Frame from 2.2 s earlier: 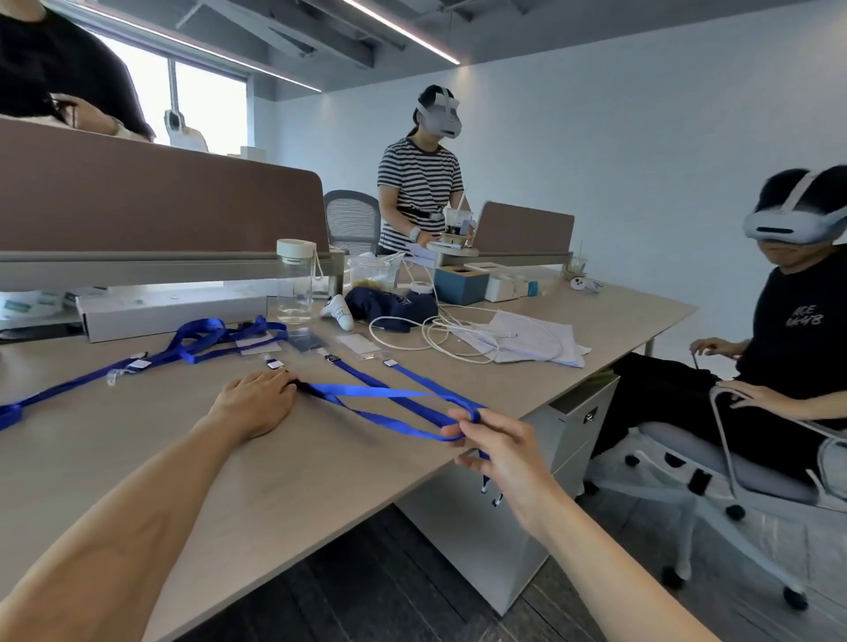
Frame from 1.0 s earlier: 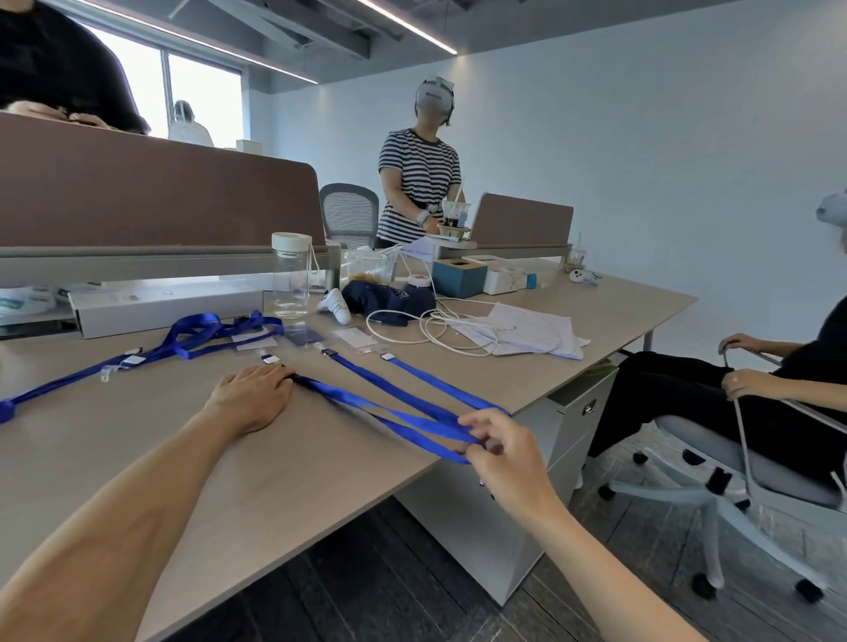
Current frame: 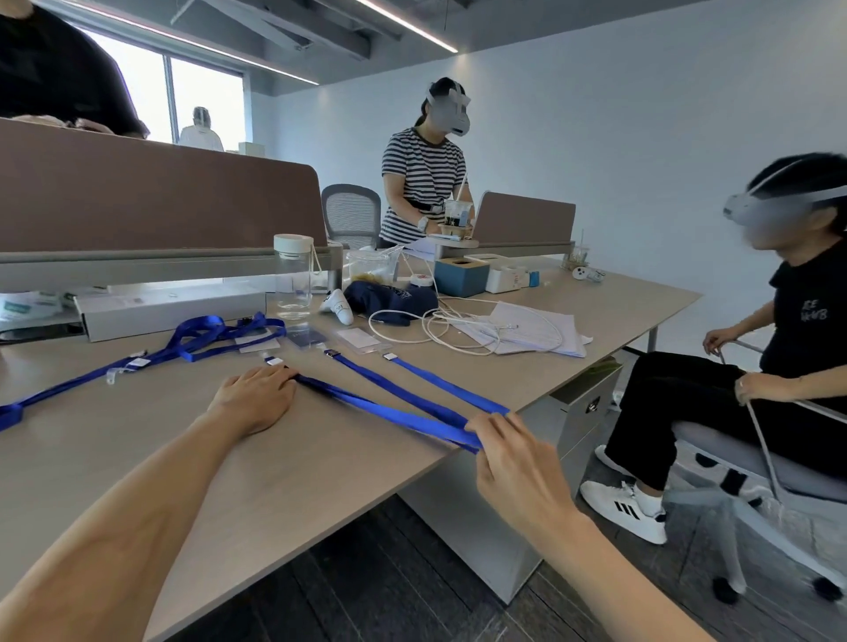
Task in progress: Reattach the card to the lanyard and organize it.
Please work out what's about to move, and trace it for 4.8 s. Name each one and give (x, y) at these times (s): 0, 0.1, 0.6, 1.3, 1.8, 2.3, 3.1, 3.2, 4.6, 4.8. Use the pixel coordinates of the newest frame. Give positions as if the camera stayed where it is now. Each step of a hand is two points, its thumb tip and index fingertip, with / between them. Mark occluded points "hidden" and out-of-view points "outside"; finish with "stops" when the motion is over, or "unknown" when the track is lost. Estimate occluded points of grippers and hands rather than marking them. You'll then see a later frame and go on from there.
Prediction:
blue lanyard with badge holder: (384, 412) (382, 417) (340, 384) stops
blue lanyard with white clasp: (46, 393) (46, 393) (46, 393) (46, 393) (53, 424) (69, 412) (50, 447) (52, 441) (61, 436) (60, 442)
left hand: (291, 377)/(296, 364) (291, 377)/(293, 363) (281, 416)/(290, 396) outside outside outside outside outside outside outside
right hand: (487, 457)/(472, 439) (483, 474)/(463, 452) (342, 424)/(350, 417) outside outside outside outside outside outside outside

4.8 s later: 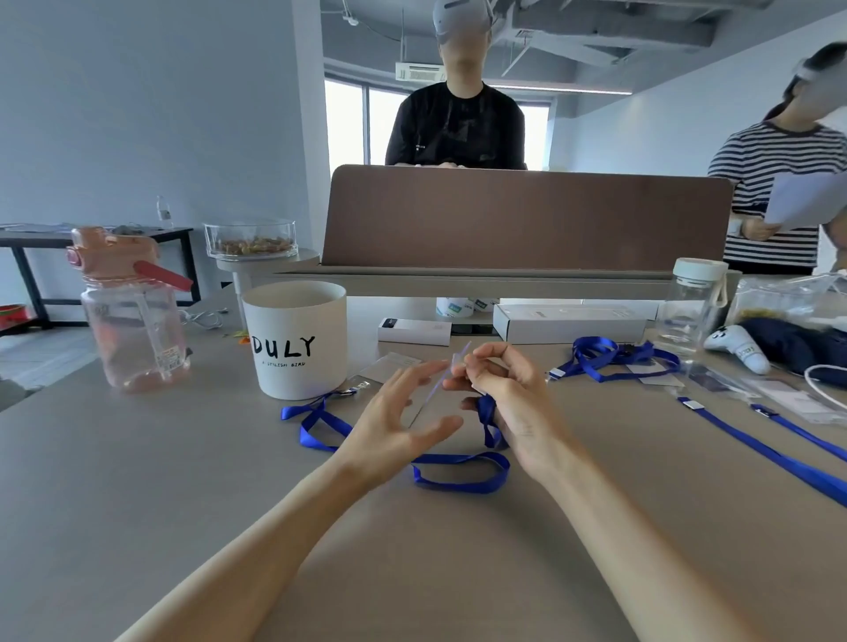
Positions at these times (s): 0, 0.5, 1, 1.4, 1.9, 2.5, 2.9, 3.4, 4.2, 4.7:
blue lanyard with white clasp: (490, 421) (485, 425) (466, 426) (464, 426) (462, 428) (468, 428) (473, 429) (472, 426) (536, 402) (533, 379)
clear sleeve with white card: (437, 389) (432, 411) (423, 416) (429, 403) (429, 409) (432, 403) (434, 400) (433, 402) (424, 413) (427, 411)
left hand: (459, 417)/(453, 364) (425, 379)/(432, 362) (420, 370)/(421, 362) (425, 377)/(416, 364) (420, 372)/(407, 362) (411, 367)/(405, 382) (417, 376)/(418, 400) (414, 363)/(431, 383) (423, 397)/(438, 388) (424, 397)/(424, 393)
right hand: (465, 362)/(468, 360) (450, 360)/(458, 366) (436, 385)/(439, 365) (439, 385)/(440, 375) (434, 382)/(439, 377) (437, 390)/(476, 396) (445, 394)/(482, 403) (443, 383)/(485, 403) (473, 418)/(468, 415) (470, 397)/(471, 404)

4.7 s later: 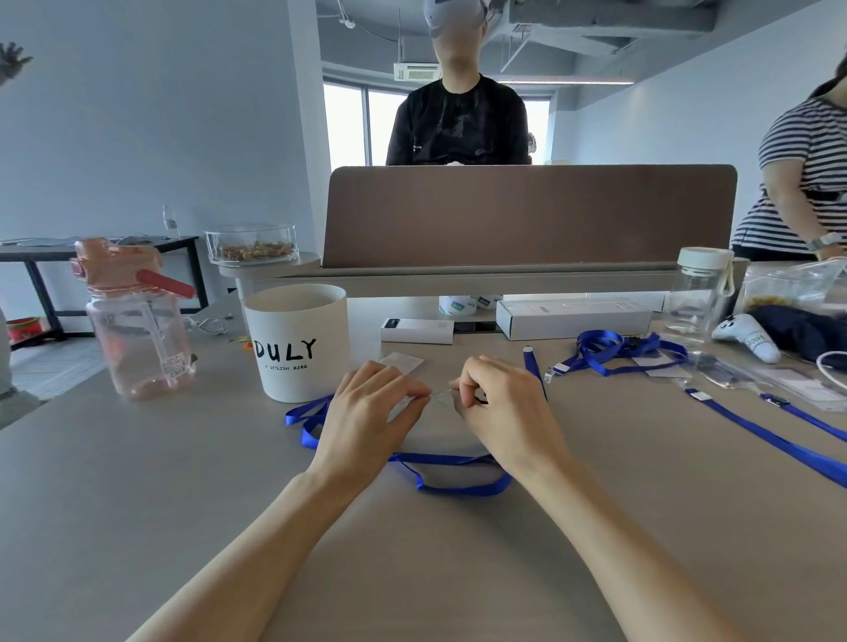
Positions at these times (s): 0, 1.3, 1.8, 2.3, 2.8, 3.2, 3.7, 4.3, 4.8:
blue lanyard with white clasp: (533, 375) (528, 371) (457, 395) (426, 390) (424, 381) (418, 379) (406, 380) (391, 365) (283, 251)
clear sleeve with white card: (426, 410) (421, 413) (422, 427) (405, 421) stops
left hand: (425, 396)/(425, 392) (433, 406)/(416, 398) (456, 445)/(440, 385) (433, 410)/(427, 375) (406, 397)/(400, 405) (368, 382)/(380, 388) (388, 377)/(419, 369) (355, 365)/(374, 350) (233, 258)/(255, 244)
right hand: (472, 395)/(472, 402) (457, 397)/(476, 408) (472, 352)/(492, 356) (454, 353)/(445, 351) (502, 336)/(497, 336) (512, 351)/(509, 356) (435, 420)/(432, 398) (448, 394)/(441, 401) (342, 255)/(339, 257)

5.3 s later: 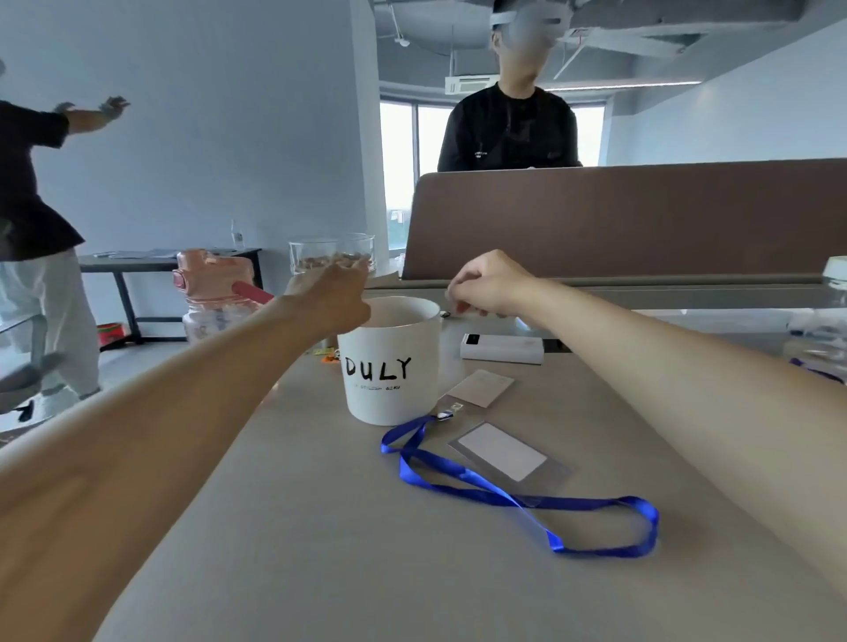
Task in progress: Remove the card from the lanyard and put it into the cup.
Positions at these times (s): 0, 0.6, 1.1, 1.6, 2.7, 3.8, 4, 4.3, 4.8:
clear sleeve with white card: (503, 453) (503, 453) (503, 453) (503, 453) (503, 453) (503, 453) (503, 453) (503, 453) (558, 473)
blue lanyard with black clasp: (744, 379) (744, 379) (724, 372) (677, 372) (612, 439) (596, 413) (541, 484) (542, 482) (553, 510)
left hand: (351, 303)/(366, 267) (649, 427)/(645, 419) (663, 385)/(655, 385) (613, 378)/(618, 385) (508, 436)/(513, 436) (466, 397)/(473, 392) (461, 399)/(473, 382) (473, 400)/(486, 395) (476, 397)/(462, 397)
right hand: (454, 295)/(448, 301) (748, 443)/(753, 441) (696, 402)/(684, 394) (674, 411)/(662, 409) (698, 445)/(669, 428) (648, 422)/(636, 411) (600, 469)/(563, 440) (589, 474)/(550, 451) (568, 503)/(589, 477)

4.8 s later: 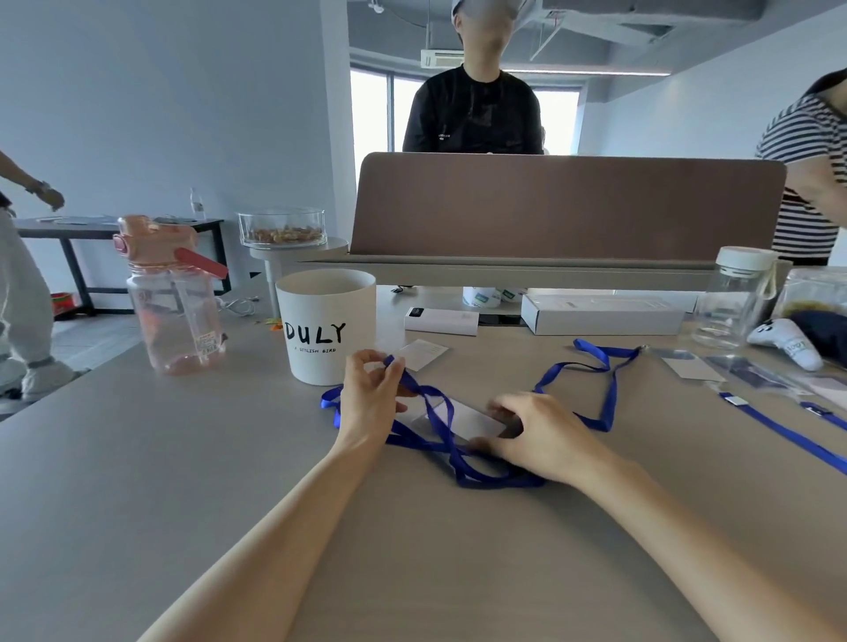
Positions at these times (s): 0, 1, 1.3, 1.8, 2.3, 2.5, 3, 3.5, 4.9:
clear sleeve with white card: (466, 422) (499, 436) (506, 421) (521, 357) (512, 358) (512, 360) (519, 354) (510, 360) (464, 403)
blue lanyard with black clasp: (450, 447) (480, 472) (485, 467) (485, 467) (485, 471) (485, 472) (487, 471) (486, 472) (471, 464)
left hand: (396, 356)/(386, 357) (417, 375)/(420, 378) (422, 374)/(428, 383) (431, 377)/(433, 383) (449, 386)/(454, 393) (442, 389)/(452, 394) (427, 391)/(444, 396) (435, 381)/(443, 394) (442, 389)/(448, 394)
right hand: (464, 442)/(488, 424) (497, 475)/(514, 423) (501, 423)/(514, 388) (521, 368)/(533, 346) (510, 374)/(515, 343) (507, 376)/(517, 345) (514, 367)/(524, 336) (502, 375)/(501, 367) (478, 424)/(459, 398)

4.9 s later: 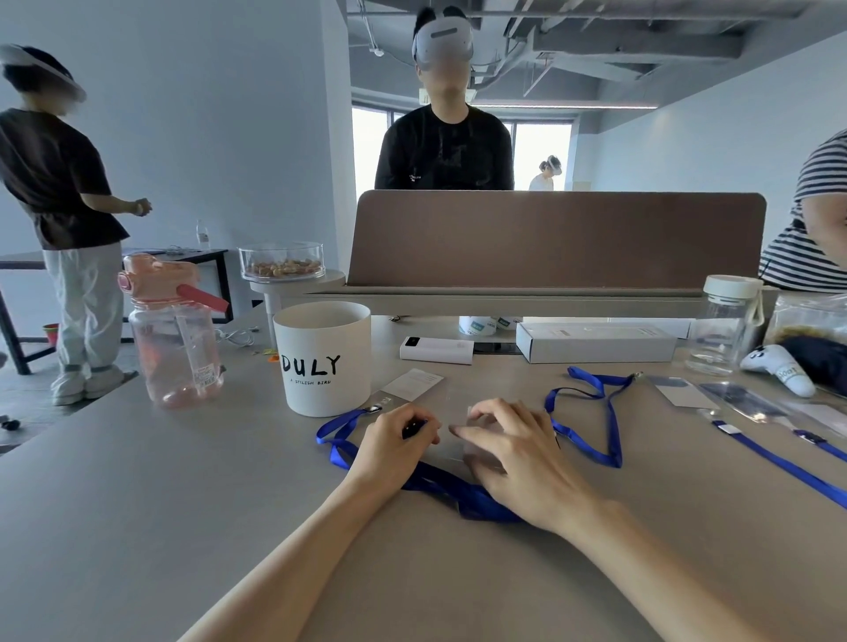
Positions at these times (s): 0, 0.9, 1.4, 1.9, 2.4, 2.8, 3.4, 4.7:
clear sleeve with white card: (457, 434) (491, 417) (503, 411) (509, 371) (488, 372) (686, 417) (686, 447) (738, 397)
blue lanyard with black clasp: (463, 498) (451, 499) (458, 505) (490, 526) (503, 532) (659, 530) (719, 594) (683, 451)
left hand: (434, 420)/(440, 426) (436, 420)/(435, 429) (451, 421)/(451, 425) (472, 428)/(468, 426) (483, 445)/(477, 442) (473, 456)/(480, 450) (562, 438)/(569, 410) (627, 393)/(615, 387)
right hand: (470, 456)/(451, 430) (460, 461)/(446, 429) (457, 429)/(462, 454) (503, 393)/(474, 394) (518, 389)/(514, 386) (732, 424)/(727, 418) (750, 455)/(752, 419) (729, 449)/(697, 433)

